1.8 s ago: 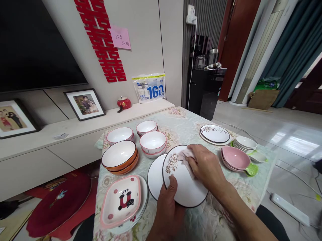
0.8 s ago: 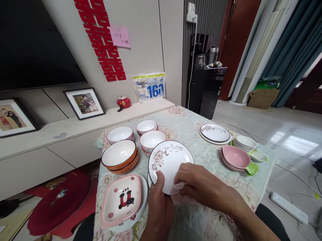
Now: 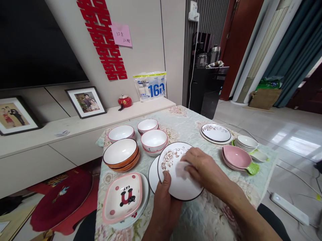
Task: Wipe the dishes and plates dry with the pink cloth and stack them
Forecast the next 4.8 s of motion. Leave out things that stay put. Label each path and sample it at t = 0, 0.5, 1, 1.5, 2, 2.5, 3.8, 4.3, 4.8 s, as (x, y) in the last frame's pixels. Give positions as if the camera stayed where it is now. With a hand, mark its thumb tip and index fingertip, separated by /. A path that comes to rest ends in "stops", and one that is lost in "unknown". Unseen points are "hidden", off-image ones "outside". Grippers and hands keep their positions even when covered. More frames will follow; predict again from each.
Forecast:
white floral plate with dark rim: (181, 171) (186, 174) (186, 174) (190, 177) (185, 173) (187, 175) (185, 172) (169, 167) (181, 172)
pink cloth: (182, 169) (182, 182) (178, 185) (172, 177) (194, 155) (169, 179) (200, 161) (191, 166) (199, 163)
left hand: (167, 168)/(174, 160) (169, 170)/(179, 162) (165, 170)/(179, 161) (170, 173)/(182, 166) (174, 170)/(172, 160) (173, 173)/(179, 165) (172, 170)/(172, 161) (160, 167)/(157, 159) (170, 170)/(169, 160)
right hand: (188, 165)/(181, 165) (188, 173)/(179, 175) (184, 179)/(175, 183) (177, 175)/(171, 175) (200, 152)/(197, 152) (177, 177)/(173, 181) (194, 152)/(190, 147) (185, 154)/(185, 156) (192, 154)/(190, 151)

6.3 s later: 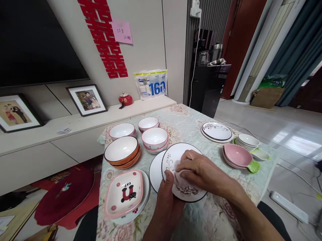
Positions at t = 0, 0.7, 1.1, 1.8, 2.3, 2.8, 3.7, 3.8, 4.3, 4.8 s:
white floral plate with dark rim: (185, 172) (180, 169) (191, 177) (185, 172) (183, 171) (181, 170) (176, 167) (173, 166) (181, 164) (197, 170)
pink cloth: (180, 175) (186, 183) (177, 167) (175, 173) (191, 161) (182, 182) (202, 161) (199, 163) (200, 156) (213, 153)
left hand: (169, 167)/(178, 159) (162, 166)/(175, 157) (177, 171)/(180, 159) (171, 169)/(180, 160) (168, 166)/(175, 156) (165, 166)/(177, 157) (171, 169)/(164, 160) (170, 169)/(163, 159) (176, 170)/(168, 155) (180, 177)/(192, 167)
right hand: (182, 172)/(180, 178) (191, 179)/(182, 181) (182, 162)/(175, 159) (178, 171)/(169, 168) (196, 156)/(187, 153) (192, 180)/(177, 182) (194, 145)/(203, 156) (191, 151)/(197, 158) (190, 148)/(189, 142) (201, 149)/(199, 141)

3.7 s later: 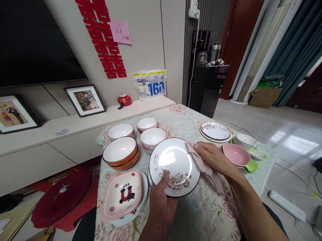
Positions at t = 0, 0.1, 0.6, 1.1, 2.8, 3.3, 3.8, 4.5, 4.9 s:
white floral plate with dark rim: (175, 167) (172, 167) (179, 164) (196, 170) (191, 175) (189, 177) (182, 172) stops
pink cloth: (200, 161) (197, 163) (199, 156) (211, 153) (171, 178) (178, 154) (184, 157) (181, 175) (187, 168)
left hand: (169, 169)/(163, 160) (169, 169)/(161, 159) (174, 170)/(166, 156) (179, 177)/(190, 167) (187, 176)/(183, 171) (193, 179)/(188, 173) (180, 171)/(176, 158) (175, 167)/(181, 166) (176, 167)/(180, 164)
right hand: (193, 145)/(201, 156) (189, 151)/(195, 158) (188, 148)/(187, 142) (199, 149)/(197, 141) (171, 175)/(166, 169) (182, 158)/(177, 153) (186, 156)/(181, 156) (185, 170)/(182, 173) (190, 164)/(187, 167)

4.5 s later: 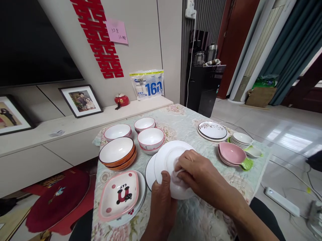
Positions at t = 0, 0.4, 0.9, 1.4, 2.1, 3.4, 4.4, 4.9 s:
white floral plate with dark rim: (178, 170) (179, 171) (180, 172) (189, 178) (191, 181) (188, 175) (191, 181) (177, 168)
pink cloth: (178, 174) (183, 167) (185, 164) (190, 154) (202, 158) (168, 181) (202, 161) (198, 165)
left hand: (171, 167)/(177, 165) (172, 166)/(176, 164) (173, 167)/(177, 165) (191, 178)/(187, 166) (190, 181)/(187, 168) (193, 181)/(184, 175) (194, 185)/(188, 167) (184, 177)/(175, 160)
right hand: (181, 169)/(178, 172) (186, 163)/(183, 166) (188, 161)/(184, 164) (188, 148)/(184, 146) (190, 149)/(186, 145) (169, 176)/(162, 174) (187, 150)/(182, 145) (186, 140)/(184, 138)

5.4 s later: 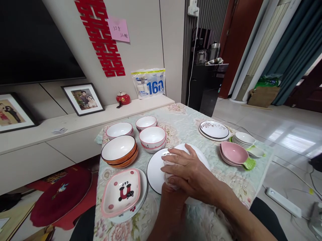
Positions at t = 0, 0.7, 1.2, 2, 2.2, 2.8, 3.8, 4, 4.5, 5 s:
white floral plate with dark rim: (188, 173) (190, 175) (188, 173) (187, 172) (191, 177) (193, 179) (193, 173) (190, 175) (179, 166) (187, 176)
pink cloth: (170, 178) (169, 178) (207, 166) (168, 174) (181, 152) (205, 164) (176, 174) (209, 164) (202, 168) (166, 188)
left hand: (198, 182)/(191, 175) (197, 183)/(190, 178) (194, 181)/(186, 162) (195, 185)/(185, 177) (200, 186)/(194, 173) (201, 191)/(195, 170) (198, 186)/(193, 178) (197, 185)/(192, 168) (188, 177)/(177, 158) (195, 186)/(188, 183)
right hand: (170, 175)/(162, 170) (171, 176)/(162, 169) (191, 143)/(187, 139) (168, 183)/(159, 177) (182, 153)/(175, 147) (189, 149)/(183, 145) (176, 165)/(169, 160) (193, 140)/(187, 142) (192, 138)/(187, 138) (166, 184)/(157, 178)

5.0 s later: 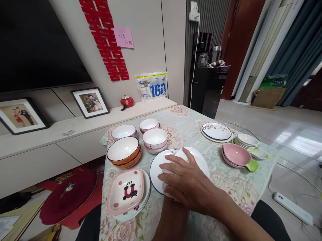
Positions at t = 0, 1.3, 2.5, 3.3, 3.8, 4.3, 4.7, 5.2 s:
white floral plate with dark rim: (188, 175) (180, 173) (176, 169) (182, 158) (177, 165) (177, 167) (187, 171) (186, 171)
pink cloth: (168, 186) (171, 167) (209, 182) (217, 183) (207, 171) (185, 160) (171, 179) (189, 155)
left hand: (196, 185)/(189, 183) (180, 179)/(177, 162) (171, 186)/(182, 167) (169, 178)/(152, 158) (175, 177)/(164, 161) (179, 179)/(170, 164) (189, 190)/(181, 175) (188, 187)/(181, 168)
right hand: (168, 182)/(160, 176) (177, 166)/(170, 166) (197, 146)/(180, 142) (190, 147)/(187, 145) (188, 147)/(189, 147) (189, 148)/(187, 144) (178, 168)/(167, 171) (195, 146)/(188, 140)

